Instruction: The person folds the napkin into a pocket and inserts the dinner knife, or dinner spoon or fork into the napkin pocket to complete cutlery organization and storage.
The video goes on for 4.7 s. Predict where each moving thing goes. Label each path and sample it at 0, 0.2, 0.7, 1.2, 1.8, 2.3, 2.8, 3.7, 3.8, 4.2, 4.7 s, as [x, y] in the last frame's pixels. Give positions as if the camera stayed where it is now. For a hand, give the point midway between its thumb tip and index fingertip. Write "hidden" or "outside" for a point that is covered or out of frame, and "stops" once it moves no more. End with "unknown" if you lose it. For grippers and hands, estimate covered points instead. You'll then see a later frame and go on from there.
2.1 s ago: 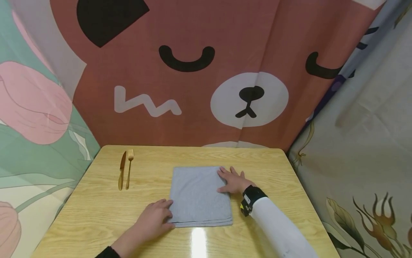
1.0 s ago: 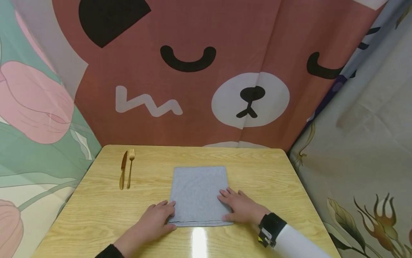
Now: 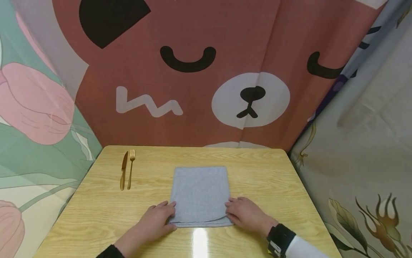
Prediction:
left hand: [176, 225] [177, 226] [201, 219] [225, 212] [229, 209] [229, 208] [231, 209] [233, 205] [232, 203] [221, 196] [206, 188]
right hand: [228, 216] [229, 217] [229, 218] [228, 213] [228, 211] [234, 222] [232, 229] [229, 231] stops

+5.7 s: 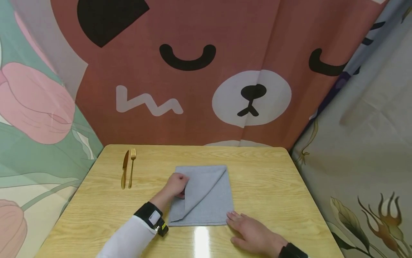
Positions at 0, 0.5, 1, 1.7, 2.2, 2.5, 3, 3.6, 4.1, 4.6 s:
left hand: [190, 182] [182, 178] [178, 175] [178, 175] [177, 174] [186, 173] [208, 187] [211, 194] [211, 195] unknown

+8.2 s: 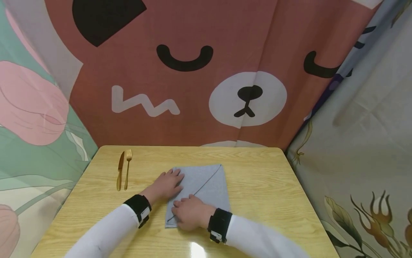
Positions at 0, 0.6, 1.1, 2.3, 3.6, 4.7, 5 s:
left hand: [185, 181] [184, 174] [179, 172] [176, 168] [179, 167] [174, 163] [175, 160]
right hand: [176, 218] [172, 227] [164, 224] [170, 224] [173, 221] [182, 208] [186, 203]

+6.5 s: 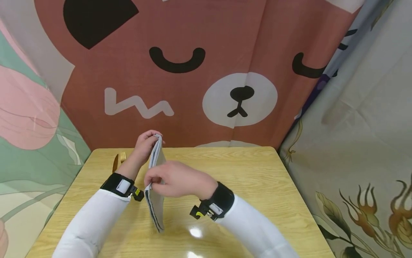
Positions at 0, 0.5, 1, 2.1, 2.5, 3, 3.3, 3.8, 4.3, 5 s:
gray-blue cloth napkin: [156, 186] [152, 180] [165, 187] [187, 200] stops
left hand: [161, 136] [161, 138] [181, 146] [207, 163] [211, 168] [213, 172] [216, 180] [217, 184] [217, 185] [207, 187]
right hand: [151, 187] [155, 193] [180, 195] [209, 213] [215, 217] [218, 220] [219, 220] [220, 223] [217, 219] [210, 220]

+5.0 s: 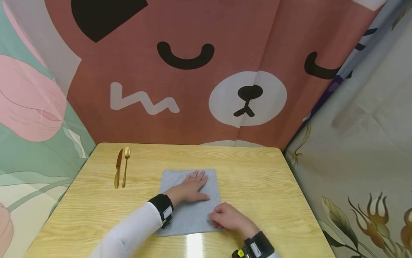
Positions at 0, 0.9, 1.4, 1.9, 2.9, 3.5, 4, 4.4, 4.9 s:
gray-blue cloth napkin: [190, 202] [190, 202] [190, 202] [190, 201] [193, 200] [194, 199] [195, 198] [196, 196] [198, 197]
left hand: [210, 186] [186, 183] [184, 183] [183, 183] [176, 186] [173, 190] unknown
right hand: [213, 221] [213, 223] [211, 226] [209, 231] [219, 215] [222, 201] [223, 195] [222, 192] [218, 184]

